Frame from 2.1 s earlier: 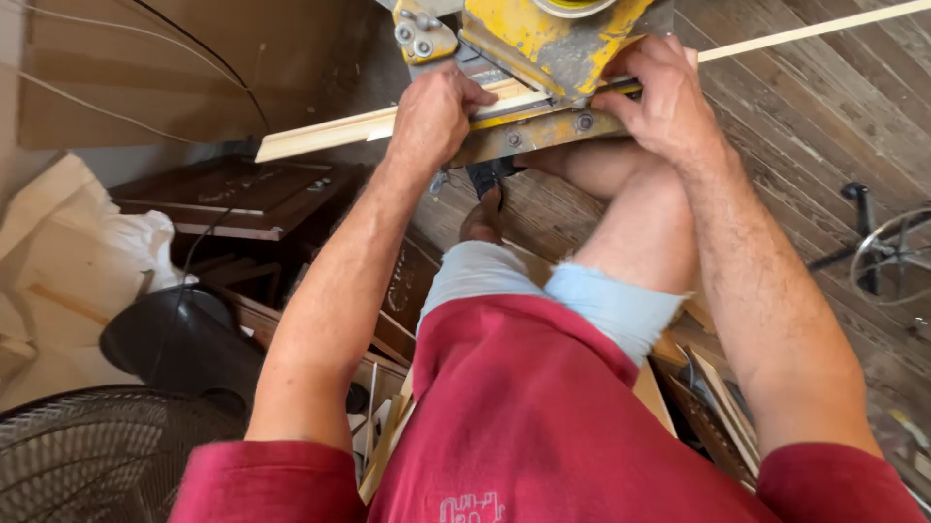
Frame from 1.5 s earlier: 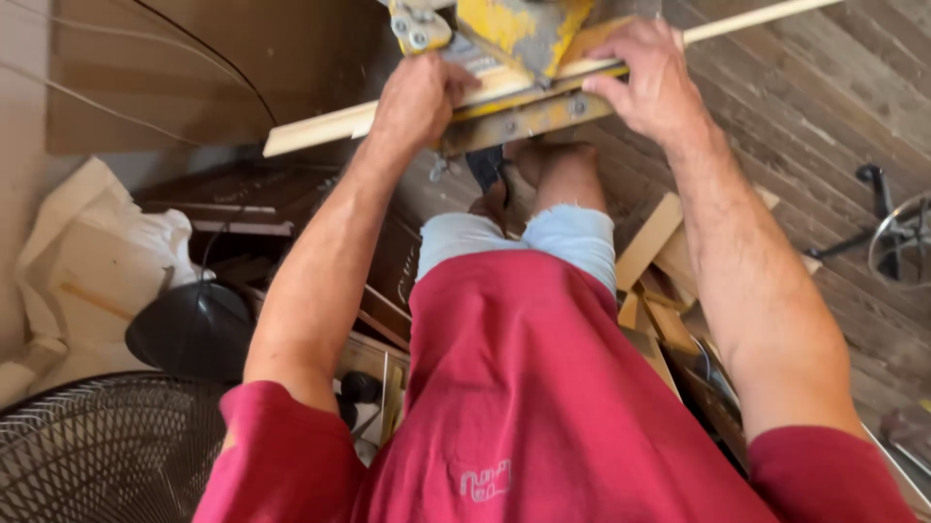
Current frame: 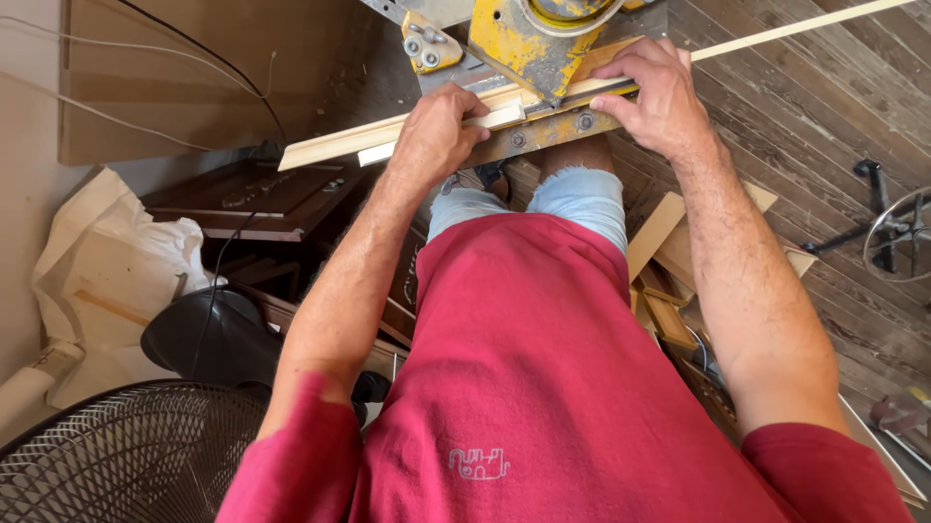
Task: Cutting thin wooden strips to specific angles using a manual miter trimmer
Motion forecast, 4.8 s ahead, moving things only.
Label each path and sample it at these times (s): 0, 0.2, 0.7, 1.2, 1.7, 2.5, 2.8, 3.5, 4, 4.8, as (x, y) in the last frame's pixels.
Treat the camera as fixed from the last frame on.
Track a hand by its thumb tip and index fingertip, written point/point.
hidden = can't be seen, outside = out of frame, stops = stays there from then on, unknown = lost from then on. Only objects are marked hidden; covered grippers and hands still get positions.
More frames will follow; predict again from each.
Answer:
long thin wooden strip: (720, 49) (720, 49) (717, 50) (711, 51) (707, 51) (702, 53) stops
short pale wooden strip: (441, 134) (441, 136) (439, 135) (434, 132) (426, 131) (423, 105) stops
left hand: (483, 134)/(483, 116) (485, 137)/(483, 115) (484, 132)/(482, 113) (479, 117)/(484, 104) (455, 122)/(471, 107) (459, 92)/(460, 78) (442, 91)/(461, 78) (438, 91)/(451, 93) (443, 96)/(446, 88) (447, 97)/(454, 86)

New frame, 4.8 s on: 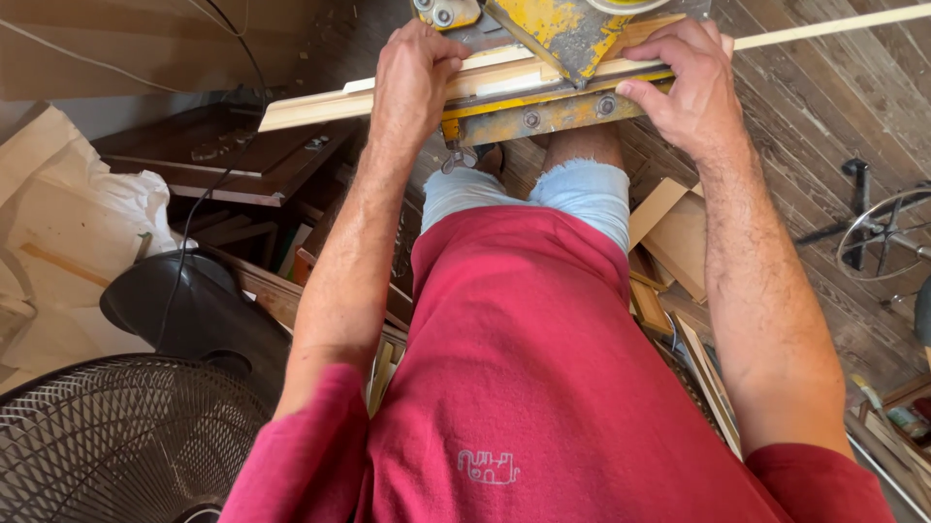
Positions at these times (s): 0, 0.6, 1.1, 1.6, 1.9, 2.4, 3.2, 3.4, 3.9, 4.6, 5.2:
left hand: (457, 63)/(466, 51) (464, 58)/(460, 49) (458, 54)/(463, 48) (470, 54)/(475, 48) (466, 51)/(474, 49) (471, 50)/(477, 49) (465, 50)/(476, 48) (471, 48)/(476, 46) (468, 52)/(472, 47) stops

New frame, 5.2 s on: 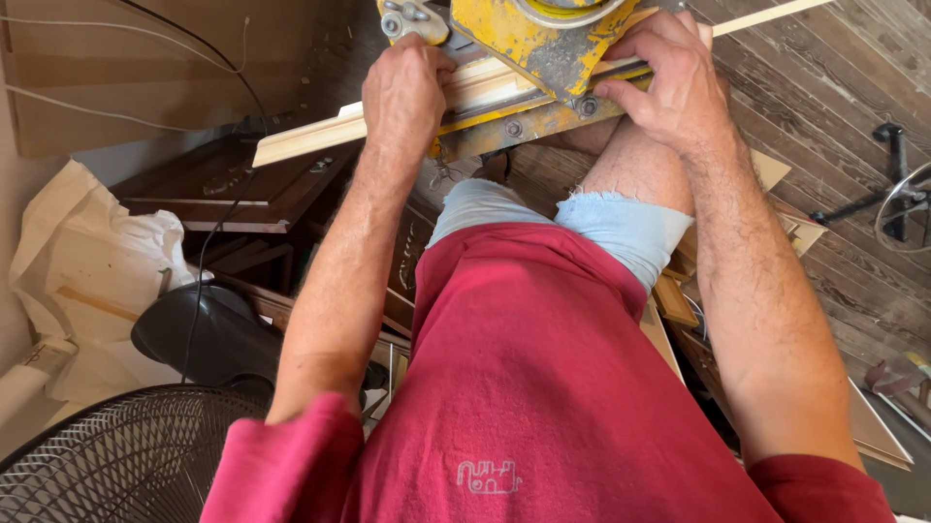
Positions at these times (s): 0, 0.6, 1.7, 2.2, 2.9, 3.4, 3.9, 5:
long thin wooden strip: (720, 29) (717, 31) (722, 39) (808, 17) outside outside outside outside
short pale wooden strip: (425, 87) (421, 87) (423, 90) (453, 90) outside hidden hidden (709, 173)
short pale wooden strip: hidden hidden hidden (499, 101) outside outside outside outside
left hand: (437, 74)/(447, 69) (427, 80)/(448, 72) (430, 78)/(447, 76) (437, 102)/(439, 91) outside outside outside (757, 162)/(711, 179)
right hand: (594, 88)/(612, 60) (592, 90)/(612, 61) (588, 91)/(607, 63) (598, 96)/(613, 62) (850, 63)/(862, 44) outside (910, 158)/(919, 162) (815, 87)/(824, 68)

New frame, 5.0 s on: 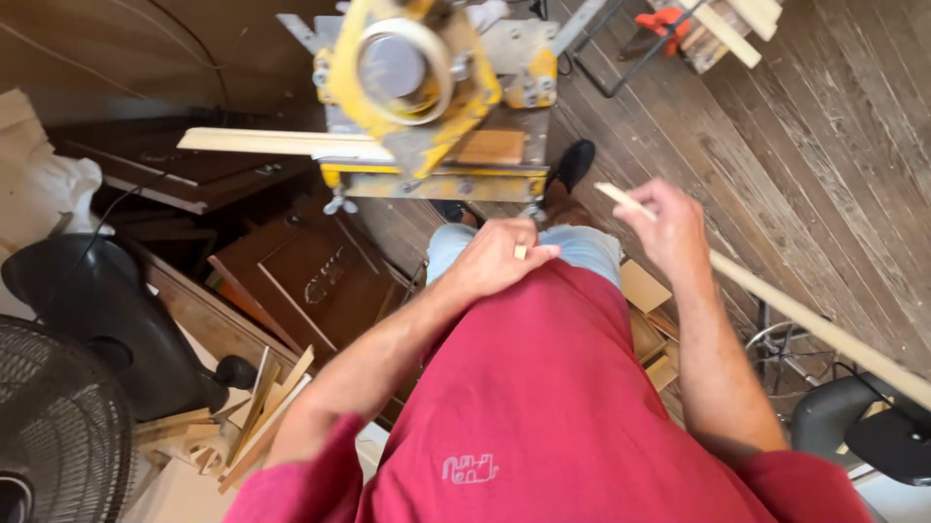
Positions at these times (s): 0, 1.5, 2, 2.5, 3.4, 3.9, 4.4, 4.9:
long thin wooden strip: (771, 295) (708, 119) (704, 124) (705, 125) (698, 121) (692, 123) (726, 126) (709, 121)
short pale wooden strip: (521, 251) hidden hidden (554, 188) (546, 181) stops
left hand: (552, 252)/(522, 256) (524, 161)/(525, 119) (529, 163)/(530, 124) (530, 160)/(530, 123) (522, 159)/(524, 124) stops
right hand: (617, 215)/(624, 203) (545, 119)/(523, 112) (541, 124)/(525, 114) (550, 122)/(534, 112) (539, 122)/(524, 114) stops

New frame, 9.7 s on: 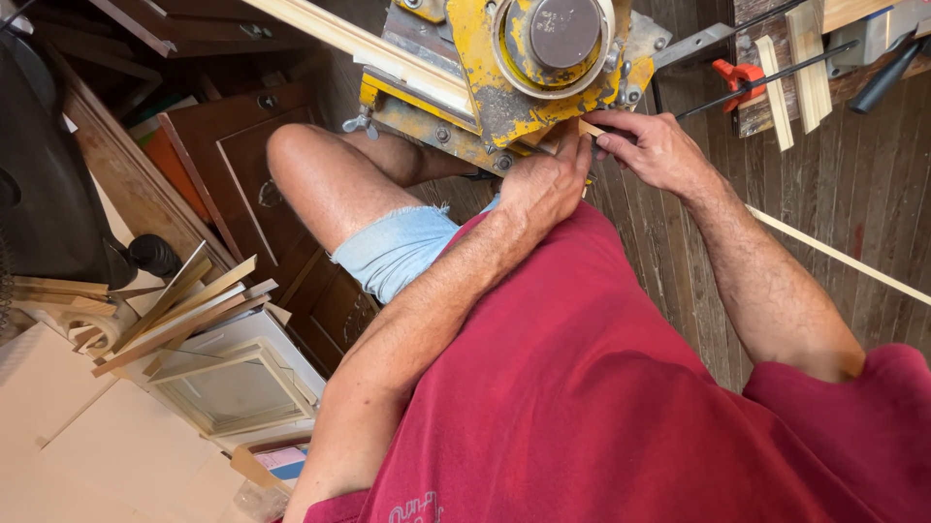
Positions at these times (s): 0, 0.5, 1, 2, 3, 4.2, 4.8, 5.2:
long thin wooden strip: (756, 214) (758, 215) (756, 214) (760, 221) (789, 282) (576, 340) (558, 227) (591, 168)
short pale wooden strip: (583, 190) (583, 190) (582, 189) (581, 182) (514, 232) (369, 278) (384, 179) (404, 111)
left hand: (568, 171)/(586, 134) (567, 170)/(585, 134) (564, 172)/(587, 136) (572, 161)/(579, 134) (521, 217)/(534, 195) (376, 269)/(372, 260) (403, 169)/(399, 152) (423, 91)/(419, 86)
right hand: (601, 136)/(584, 116) (599, 135)/(586, 117) (598, 135)/(584, 116) (594, 135)/(585, 116) (659, 177)/(637, 153) (477, 304)/(472, 271) (519, 214)/(536, 207) (562, 159)/(579, 156)

